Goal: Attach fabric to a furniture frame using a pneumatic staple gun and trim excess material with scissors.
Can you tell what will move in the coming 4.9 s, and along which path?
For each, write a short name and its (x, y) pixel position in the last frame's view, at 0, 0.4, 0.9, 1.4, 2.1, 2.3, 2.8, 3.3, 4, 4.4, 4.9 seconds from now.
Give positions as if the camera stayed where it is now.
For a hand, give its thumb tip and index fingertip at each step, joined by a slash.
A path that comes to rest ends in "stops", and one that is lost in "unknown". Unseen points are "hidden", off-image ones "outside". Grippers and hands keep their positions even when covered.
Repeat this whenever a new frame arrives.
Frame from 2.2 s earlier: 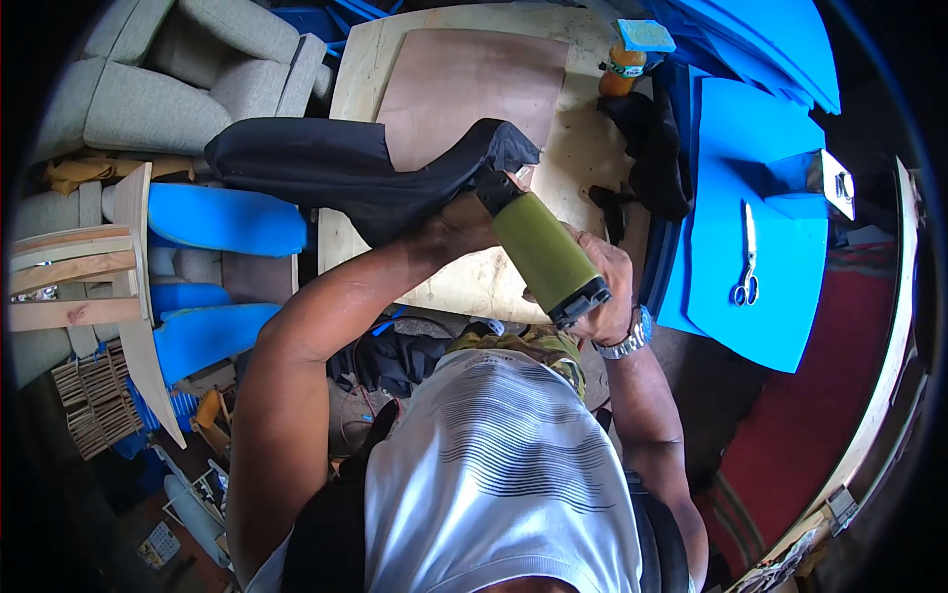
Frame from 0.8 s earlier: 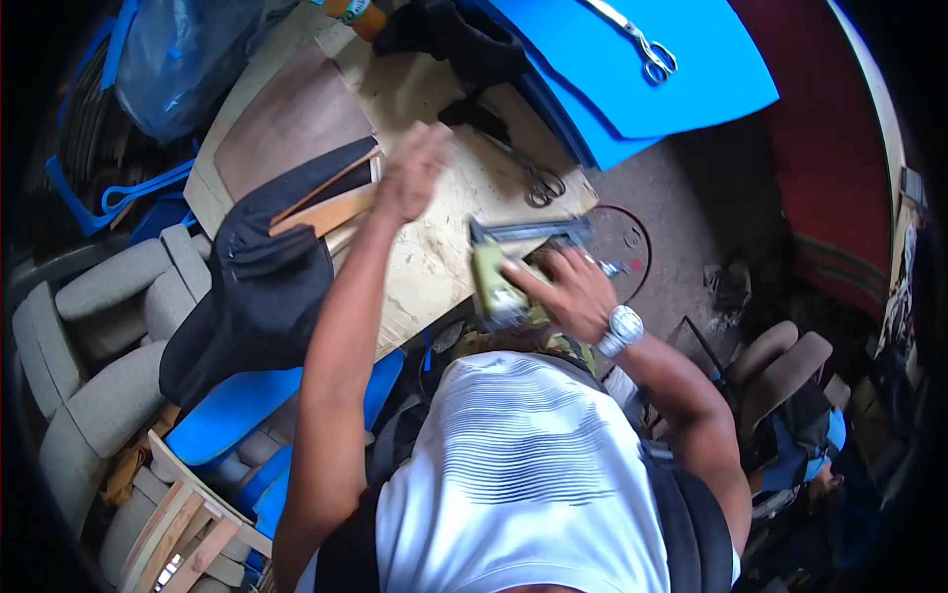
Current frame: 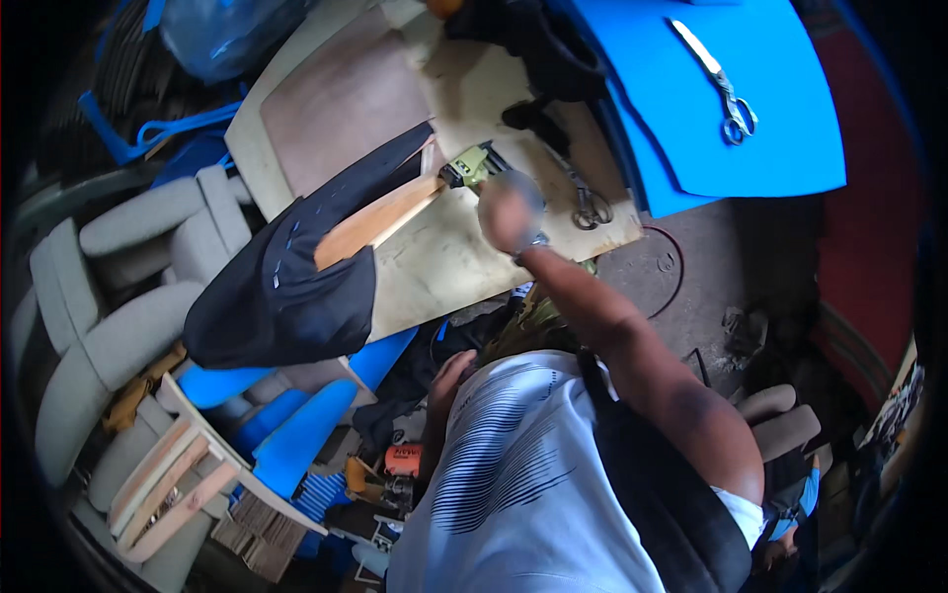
large dark metal scissors: (578, 190) (579, 171) (585, 184) (510, 208) (331, 174) (345, 167) (422, 151) (367, 275) (328, 317) (303, 334) (257, 379)
black fabric piece: (304, 296) (304, 296) (290, 288) (300, 322) (297, 323) (301, 327) (302, 343) (286, 360) (285, 374) (300, 369) (303, 382)
left hand: (469, 374)/(468, 361) (411, 337)/(414, 290) (312, 335)/(331, 324) (336, 385)/(327, 349) (326, 387)/(342, 363) (329, 389)/(341, 363) (346, 406)/(347, 388) (322, 441)/(315, 428) (336, 471)/(320, 459) (369, 463)/(359, 458) (387, 481)/(381, 474)
right hand: (500, 203)/(497, 177) (586, 206)/(588, 189) (595, 217)/(598, 210) (517, 249)/(520, 216) (355, 177)/(327, 143) (365, 140)/(342, 132) (491, 210)/(474, 163) (358, 322)/(434, 283) (265, 326)/(383, 363) (243, 384)/(334, 368) (216, 432)/(284, 413)

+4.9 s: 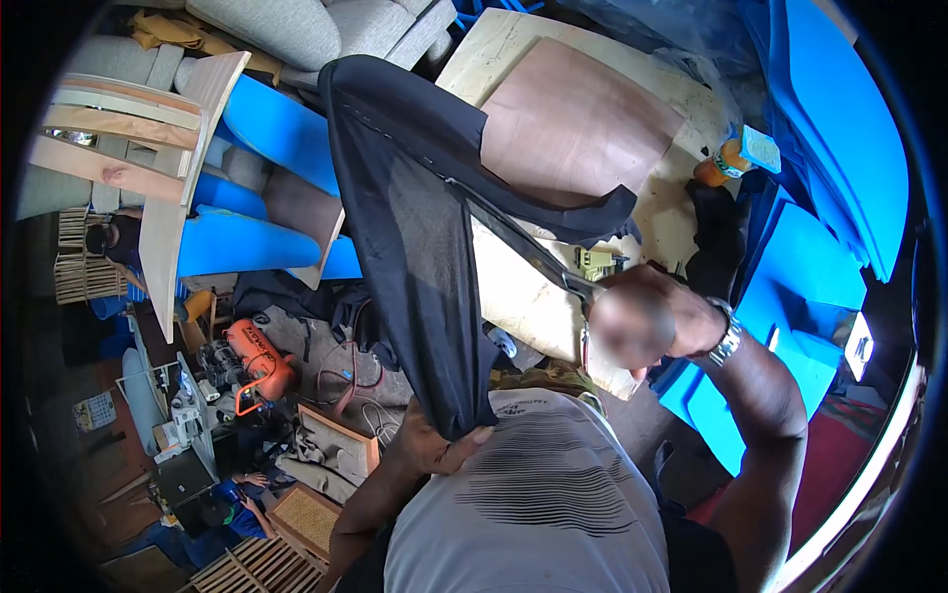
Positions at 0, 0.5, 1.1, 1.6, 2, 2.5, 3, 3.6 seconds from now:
large dark metal scissors: (563, 276) (436, 232) (365, 201) (388, 200) (371, 147) (317, 140) (278, 147) (273, 166)
black fabric piece: (422, 267) (381, 259) (336, 146) (328, 152) (327, 144) (289, 161) (281, 177) (271, 101)
left hand: (477, 431)/(480, 422) (401, 410)/(408, 400) (327, 183)/(316, 162) (311, 199)/(303, 202) (315, 221)/(300, 222) (274, 235)/(264, 238) (259, 193)/(250, 183) (255, 87)/(256, 77)
right hand: (595, 296)/(611, 341) (421, 251)/(478, 292) (336, 269)/(383, 278) (358, 218)/(419, 286) (345, 145)/(416, 208) (286, 154)/(352, 190) (246, 174)/(290, 212) (251, 177)/(261, 234)

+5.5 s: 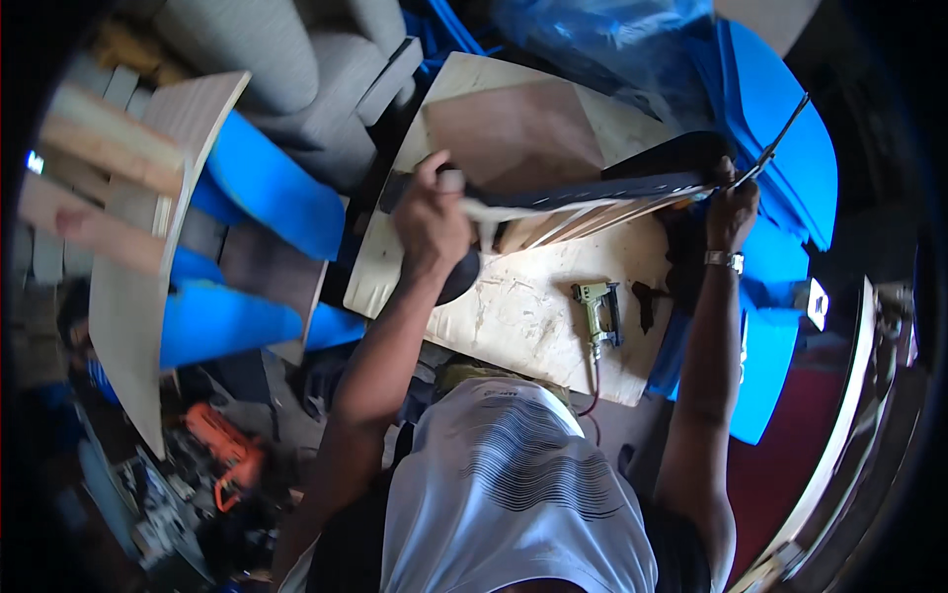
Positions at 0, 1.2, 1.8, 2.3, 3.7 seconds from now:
large dark metal scissors: (767, 153) (579, 224) (508, 257) (546, 291) (442, 226)
black fabric piece: (452, 267) (447, 275) (427, 296) (434, 325) (463, 353)
left hand: (452, 183)/(436, 157) (423, 243)/(422, 220) (408, 242)/(413, 224) (420, 329)/(420, 328) (461, 408)/(460, 397)
right hand: (721, 166)/(730, 176) (665, 236)/(629, 191) (552, 233)/(549, 225) (592, 362)/(621, 306) (432, 229)/(487, 231)

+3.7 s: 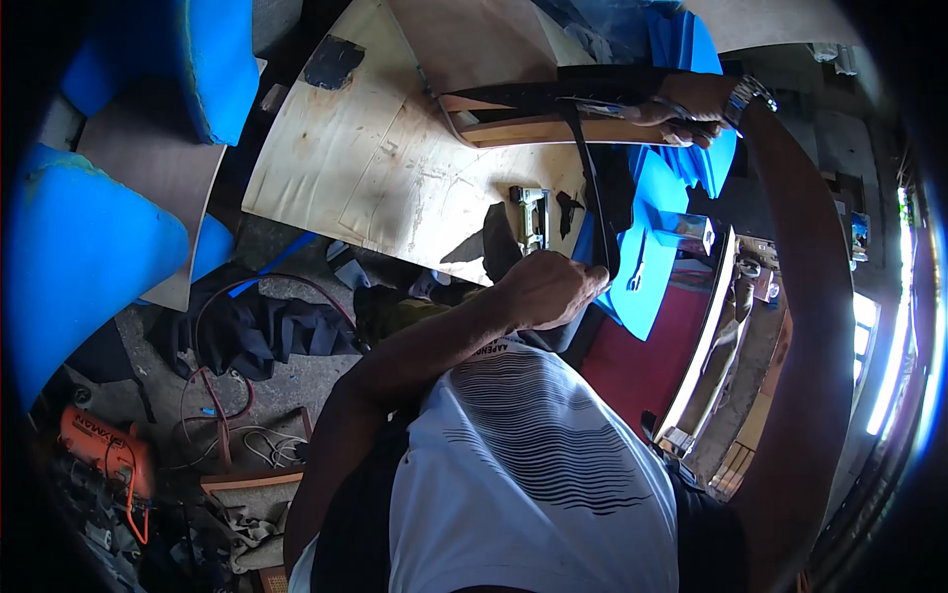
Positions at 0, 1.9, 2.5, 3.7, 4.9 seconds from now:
green pneumatic staple gun: (529, 216) (529, 216) (529, 216) (657, 241) (674, 241)
large dark metal scissors: (622, 111) (572, 254) (560, 248) hidden (552, 263)
slatted wooden furniture frame with black cover: (548, 113) (548, 113) (577, 99) (640, 117) (659, 112)
left hand: (596, 295)/(586, 285) (522, 223)/(522, 173) (690, 173)/(710, 160) (686, 137)/(695, 134) (693, 134)/(694, 92)
right hand: (627, 112)/(675, 137) (571, 271)/(575, 278) (565, 268)/(570, 260) (672, 248)/(667, 244) (705, 237)/(695, 256)

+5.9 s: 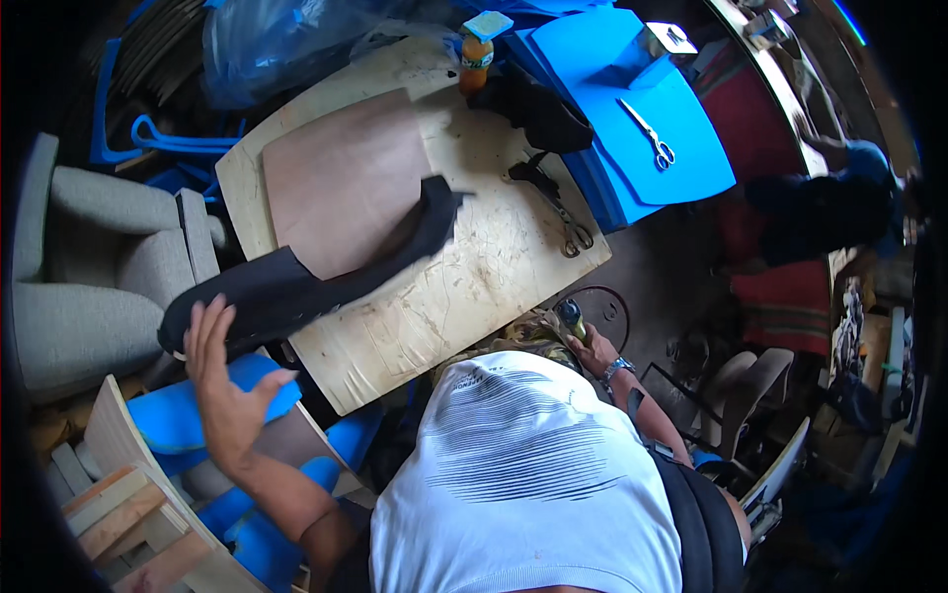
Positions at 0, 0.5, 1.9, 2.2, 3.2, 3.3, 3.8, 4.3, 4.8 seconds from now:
green pneumatic staple gun: (572, 319) (576, 243) hidden (545, 250) stops
slatted wooden furniture frame with black cover: (311, 289) (424, 216) (363, 240) stops
large sheer black fabric sheet: hidden hidden (569, 236) (473, 314) (406, 588) (366, 535) (374, 384) (413, 481) (453, 352)
left hand: (288, 370)/(230, 308) (477, 276)/(424, 251) (595, 319)/(586, 251) (419, 385)/(435, 340) outside/(216, 583) (124, 563)/(104, 536) (198, 479)/(190, 465) (326, 509)/(311, 477) (229, 477)/(91, 414)
right hand: (569, 338)/(580, 324) (588, 264)/(585, 242) (556, 119)/(533, 124) (512, 181)/(483, 206) (590, 493)/(593, 435) (570, 390)/(563, 346) (536, 180)/(537, 158) (414, 337)/(369, 288) (426, 112)/(352, 52)

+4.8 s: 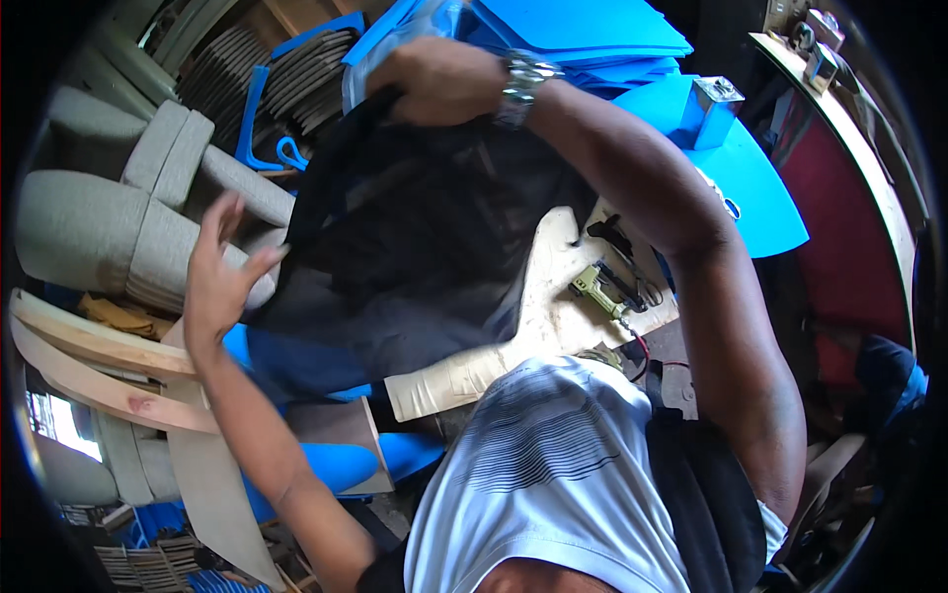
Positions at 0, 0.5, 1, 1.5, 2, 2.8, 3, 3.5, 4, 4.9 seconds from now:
large sheer black fabric sheet: (415, 237) (407, 182) (392, 189) (372, 243) (372, 227) (394, 262) (400, 238) (390, 244) (401, 254) (393, 244)
left hand: (274, 251)/(236, 192) (294, 176)/(298, 139) (245, 109)/(255, 93) (169, 269)/(164, 264) (210, 291)/(205, 284) (251, 309)/(256, 301) (273, 294)/(268, 288) (263, 239)/(273, 226) (271, 265)/(280, 258) (263, 285)/(265, 281)
right hand: (395, 111)/(372, 94) (354, 44)/(348, 43) (357, 138)/(346, 87) (517, 121)/(513, 115) (518, 22)/(541, 22) (543, 139)/(543, 143) (528, 123)/(524, 123) (480, 111)/(474, 109) (494, 112)/(489, 111) (521, 94)/(517, 94)

